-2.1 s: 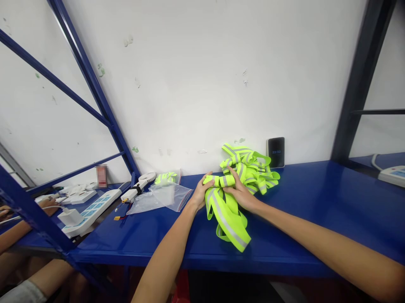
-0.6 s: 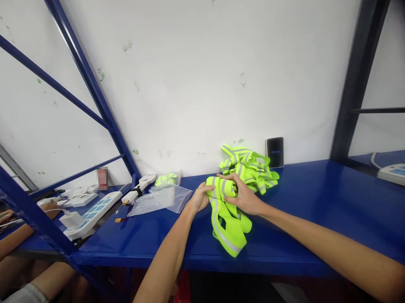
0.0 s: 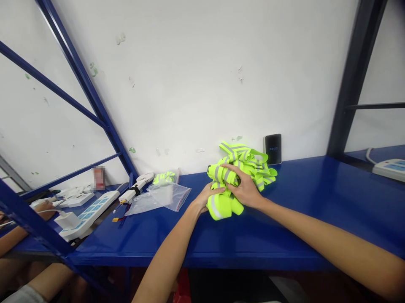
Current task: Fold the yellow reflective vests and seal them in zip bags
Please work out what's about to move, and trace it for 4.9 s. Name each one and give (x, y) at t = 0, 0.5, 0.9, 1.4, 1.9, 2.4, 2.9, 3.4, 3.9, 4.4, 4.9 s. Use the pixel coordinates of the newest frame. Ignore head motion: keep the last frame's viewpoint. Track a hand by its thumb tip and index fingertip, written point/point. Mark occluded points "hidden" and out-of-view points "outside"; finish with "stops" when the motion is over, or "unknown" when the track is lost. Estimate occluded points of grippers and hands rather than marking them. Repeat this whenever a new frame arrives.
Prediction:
yellow reflective vest: (224, 192) (224, 188) (217, 188) (221, 181) (222, 189) (217, 190) (221, 187) (220, 195) stops
left hand: (226, 190)/(227, 182) (221, 190)/(220, 173) (217, 186)/(217, 177) (210, 186)/(208, 176) (217, 190)/(222, 181) (211, 188)/(214, 194) (227, 198)/(225, 174) (222, 184)/(223, 178) (216, 180)/(216, 190) (213, 184)/(217, 189) (209, 182)/(212, 182)
right hand: (230, 184)/(222, 166) (231, 184)/(220, 178) (230, 192)/(213, 183) (232, 184)/(222, 172) (226, 189)/(222, 179) (225, 192)/(220, 180) (225, 189)/(222, 179) (223, 197)/(219, 188) (222, 198)/(219, 187) (218, 208)/(213, 176) (216, 201)/(209, 186)

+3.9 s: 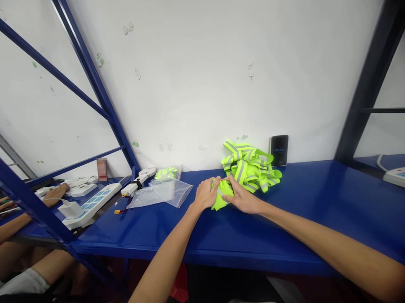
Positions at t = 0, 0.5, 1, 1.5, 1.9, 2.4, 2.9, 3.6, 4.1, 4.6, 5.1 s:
yellow reflective vest: (222, 194) (225, 194) (223, 196) (222, 192) (221, 189) (228, 179) (228, 184) (223, 191) (222, 193) (222, 194) (223, 205)
clear zip bag: (173, 192) (173, 192) (173, 192) (176, 189) (198, 180) (199, 181) (196, 186) (198, 191) (201, 193) (199, 194) (207, 196)
left hand: (219, 178)/(219, 188) (216, 182)/(219, 188) (212, 180)/(215, 180) (188, 194)/(188, 187) (203, 177)/(209, 173) (220, 198)/(215, 173) (221, 201)/(213, 173) (228, 214)/(220, 181) (232, 211)/(223, 180) (233, 212)/(223, 187) (229, 217)/(226, 192)
right hand: (224, 197)/(222, 185) (220, 206)/(217, 174) (219, 199)/(212, 184) (223, 188)/(224, 177) (224, 184)/(225, 177) (231, 176)/(235, 171) (229, 182)/(231, 175) (226, 192)/(224, 183) (225, 195)/(224, 188) (228, 199)/(216, 173) (228, 211)/(227, 196)

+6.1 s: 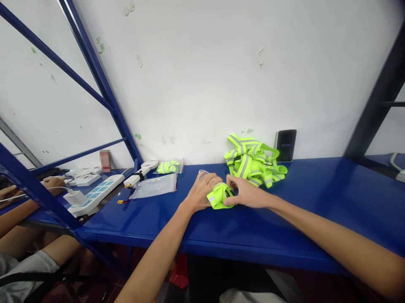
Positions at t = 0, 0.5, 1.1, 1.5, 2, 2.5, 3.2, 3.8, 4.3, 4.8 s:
yellow reflective vest: (219, 196) (225, 195) (210, 184) (212, 189) (205, 192) (205, 195) stops
clear zip bag: (206, 183) (208, 186) (212, 183) (213, 190) (206, 190) (206, 193) (207, 194) stops
left hand: (223, 199)/(222, 182) (230, 205)/(227, 182) (242, 205)/(234, 187) (223, 182)/(229, 180) (217, 169)/(215, 171) (217, 174)/(216, 173) (218, 173)/(216, 174) (220, 175)/(221, 177) stops
right hand: (223, 203)/(228, 191) (224, 196)/(234, 190) (229, 188)/(228, 192) (225, 186)/(226, 193) (230, 196)/(224, 189) (224, 184)/(220, 183) (219, 183)/(219, 186) (221, 182)/(221, 179) (225, 176)/(223, 180) (222, 184)/(221, 187)

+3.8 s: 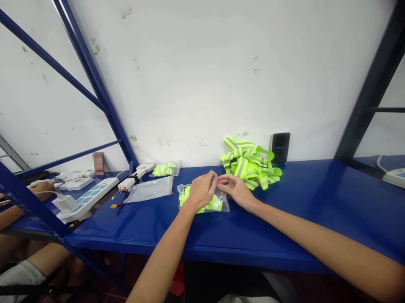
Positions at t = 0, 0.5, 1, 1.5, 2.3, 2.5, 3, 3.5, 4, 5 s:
yellow reflective vest: (201, 200) (202, 201) (200, 201) (201, 199) (204, 196) (204, 197) (201, 199) (199, 200) (196, 205) (189, 163)
clear zip bag: (204, 199) (204, 200) (202, 200) (202, 198) (204, 194) (204, 195) (203, 198) (199, 199) (194, 204) (191, 160)
left hand: (216, 178)/(217, 180) (217, 180)/(219, 184) (217, 180)/(217, 183) (218, 178)/(219, 180) (215, 178)/(217, 179) (213, 175)/(215, 178) (212, 176)/(211, 180) (216, 180)/(215, 181) (221, 183)/(218, 185) (170, 142)/(172, 140)
right hand: (218, 185)/(217, 182) (221, 179)/(219, 183) (218, 187)/(217, 190) (218, 185)/(216, 186) (219, 181)/(219, 184) (222, 180)/(222, 182) (226, 179)/(225, 182) (225, 180)/(226, 185) (223, 183)/(222, 186) (209, 156)/(208, 159)

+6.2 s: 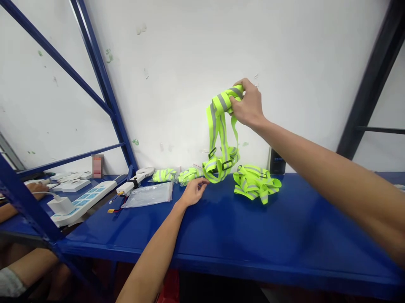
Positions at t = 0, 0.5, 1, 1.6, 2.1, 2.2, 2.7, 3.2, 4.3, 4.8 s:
yellow reflective vest: (223, 135) (216, 151) (217, 161) (222, 196) (223, 176) (220, 178) (216, 182) (207, 189) (211, 212) (218, 216)
left hand: (207, 185)/(210, 184) (213, 185)/(201, 168) (214, 184)/(210, 184) (198, 166)/(197, 179) (210, 166)/(206, 157) (218, 171)/(215, 161) (194, 153)/(198, 146) (203, 150)/(207, 154) (205, 172)/(208, 172) (208, 182)/(207, 173)

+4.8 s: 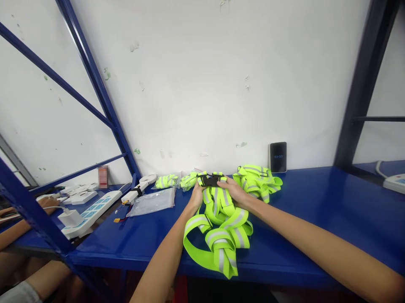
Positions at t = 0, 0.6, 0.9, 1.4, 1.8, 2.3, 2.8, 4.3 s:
yellow reflective vest: (218, 221) (220, 225) (224, 224) (224, 225) (223, 223) (223, 218) (224, 225) (199, 241)
left hand: (208, 186)/(207, 178) (211, 184)/(220, 181) (209, 181)/(211, 178) (212, 184)/(212, 179) (209, 184)/(209, 174) (201, 177)/(218, 184) (205, 178)/(218, 183) (195, 213)/(202, 221)
right hand: (217, 183)/(217, 178) (227, 176)/(221, 171) (225, 175)/(223, 171) (224, 181)/(223, 172) (223, 179)/(222, 177) (225, 188)/(223, 174) (218, 185)/(221, 169) (223, 228)/(211, 216)

